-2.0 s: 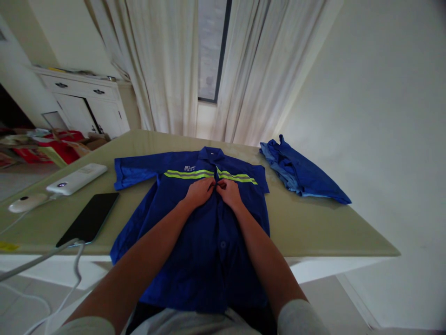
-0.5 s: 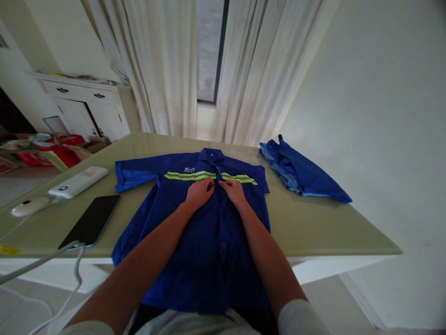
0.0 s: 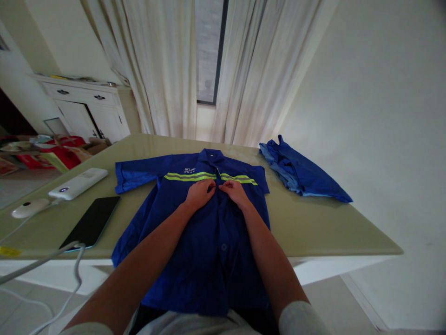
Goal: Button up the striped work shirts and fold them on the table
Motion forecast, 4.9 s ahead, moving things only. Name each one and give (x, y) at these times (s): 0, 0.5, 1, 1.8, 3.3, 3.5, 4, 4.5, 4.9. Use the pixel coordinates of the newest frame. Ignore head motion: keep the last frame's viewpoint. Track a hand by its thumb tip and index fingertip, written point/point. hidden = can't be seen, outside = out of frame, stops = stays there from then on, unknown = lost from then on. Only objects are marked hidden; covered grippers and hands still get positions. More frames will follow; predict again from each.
blue work shirt with reflective stripes: (206, 225) (206, 224) (206, 224) (207, 225) (206, 224) (205, 221) (204, 220) (201, 217) (212, 214)
left hand: (214, 189)/(215, 187) (214, 188)/(215, 187) (214, 188)/(216, 187) (213, 188)/(216, 188) (210, 186)/(214, 181) (201, 186)/(197, 178) (162, 172)/(157, 171) (151, 167)/(146, 166) (195, 155)/(197, 144)
right hand: (219, 186)/(222, 189) (220, 187)/(219, 187) (222, 185)/(218, 188) (218, 189)/(217, 189) (216, 185)/(218, 185) (218, 184)/(220, 178) (205, 192)/(207, 181) (206, 192)/(208, 181) (209, 188)/(210, 181)

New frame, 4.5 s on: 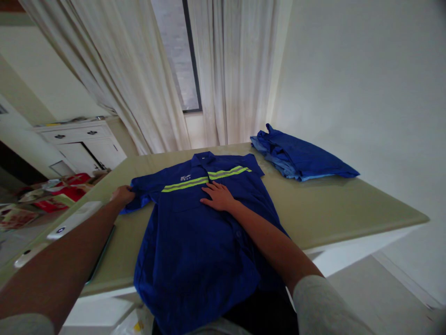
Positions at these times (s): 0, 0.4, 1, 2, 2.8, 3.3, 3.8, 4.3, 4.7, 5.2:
blue work shirt with reflective stripes: (203, 226) (209, 222) (212, 211) (206, 205) (208, 214) (213, 215) (215, 215) (212, 221) (212, 218) (214, 224)
left hand: (142, 187)/(138, 187) (179, 166)/(180, 154) (182, 191)/(183, 193) (197, 159)/(199, 158) (185, 165)/(186, 162) (184, 164)/(188, 162) (237, 185)/(238, 177) (236, 198)/(238, 187) (234, 168)/(238, 171) (241, 179)/(243, 178)
right hand: (200, 200)/(201, 188) (201, 195)/(203, 188) (216, 158)/(217, 155) (216, 156)/(209, 151) (200, 166)/(204, 160) (243, 160)/(249, 155) (254, 165)/(255, 165) (249, 157)/(243, 162) (239, 169)/(238, 165) (258, 159)/(266, 156)

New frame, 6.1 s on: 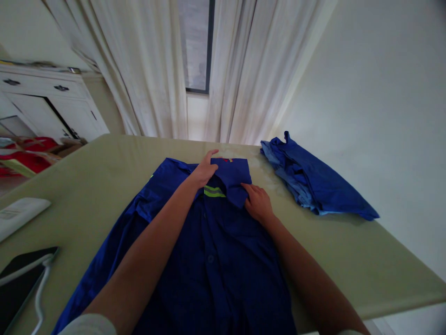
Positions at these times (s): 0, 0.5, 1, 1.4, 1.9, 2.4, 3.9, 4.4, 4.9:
blue work shirt with reflective stripes: (201, 244) (199, 242) (193, 273) (193, 273) (186, 281) (178, 276) (194, 214) (203, 271) (205, 260)
left hand: (220, 169)/(219, 153) (206, 175)/(202, 162) outside/(105, 314) outside outside outside (140, 215)/(132, 200) (116, 259)/(119, 241) (132, 226)/(133, 221)
right hand: (244, 195)/(240, 184) (242, 198)/(235, 192) (262, 261)/(260, 248) outside outside/(187, 325) outside/(207, 312) (252, 207)/(257, 201) (287, 247)/(285, 231) (262, 216)/(258, 212)

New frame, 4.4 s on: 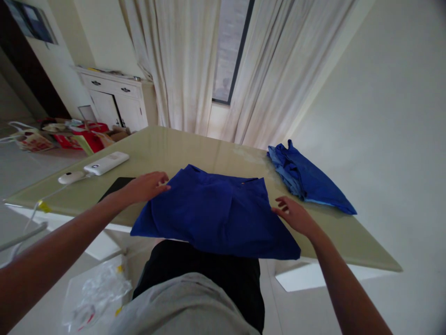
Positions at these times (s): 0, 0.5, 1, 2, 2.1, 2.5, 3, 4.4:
blue work shirt with reflective stripes: (215, 214) (215, 213) (216, 201) (218, 210) (218, 209) (219, 210) (218, 211) (223, 228)
left hand: (171, 189)/(168, 185) (175, 180)/(175, 178) (182, 168)/(184, 159) (180, 190)/(178, 183) (195, 179)/(194, 170) (189, 169)/(187, 170) (161, 207)/(156, 201) (195, 274)/(210, 265)
right hand: (273, 210)/(274, 204) (259, 192)/(257, 191) (263, 181)/(264, 177) (272, 196)/(271, 191) (255, 186)/(257, 176) (264, 183)/(262, 185) (279, 226)/(283, 224) (273, 229)/(262, 224)

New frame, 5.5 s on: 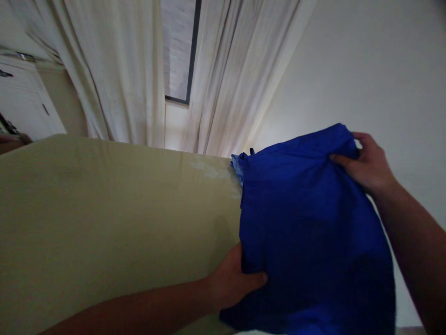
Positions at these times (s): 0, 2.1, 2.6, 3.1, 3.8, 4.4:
blue work shirt with reflective stripes: (314, 233) (277, 181) (244, 166) (196, 145) (149, 172) (110, 169)
left hand: (272, 272)/(261, 238) (257, 260)/(265, 260) (256, 250)/(264, 253) (208, 206)/(209, 196) (155, 197)/(151, 184) (121, 190)/(112, 180)
right hand: (325, 151)/(343, 134) (239, 167)/(244, 166) unknown

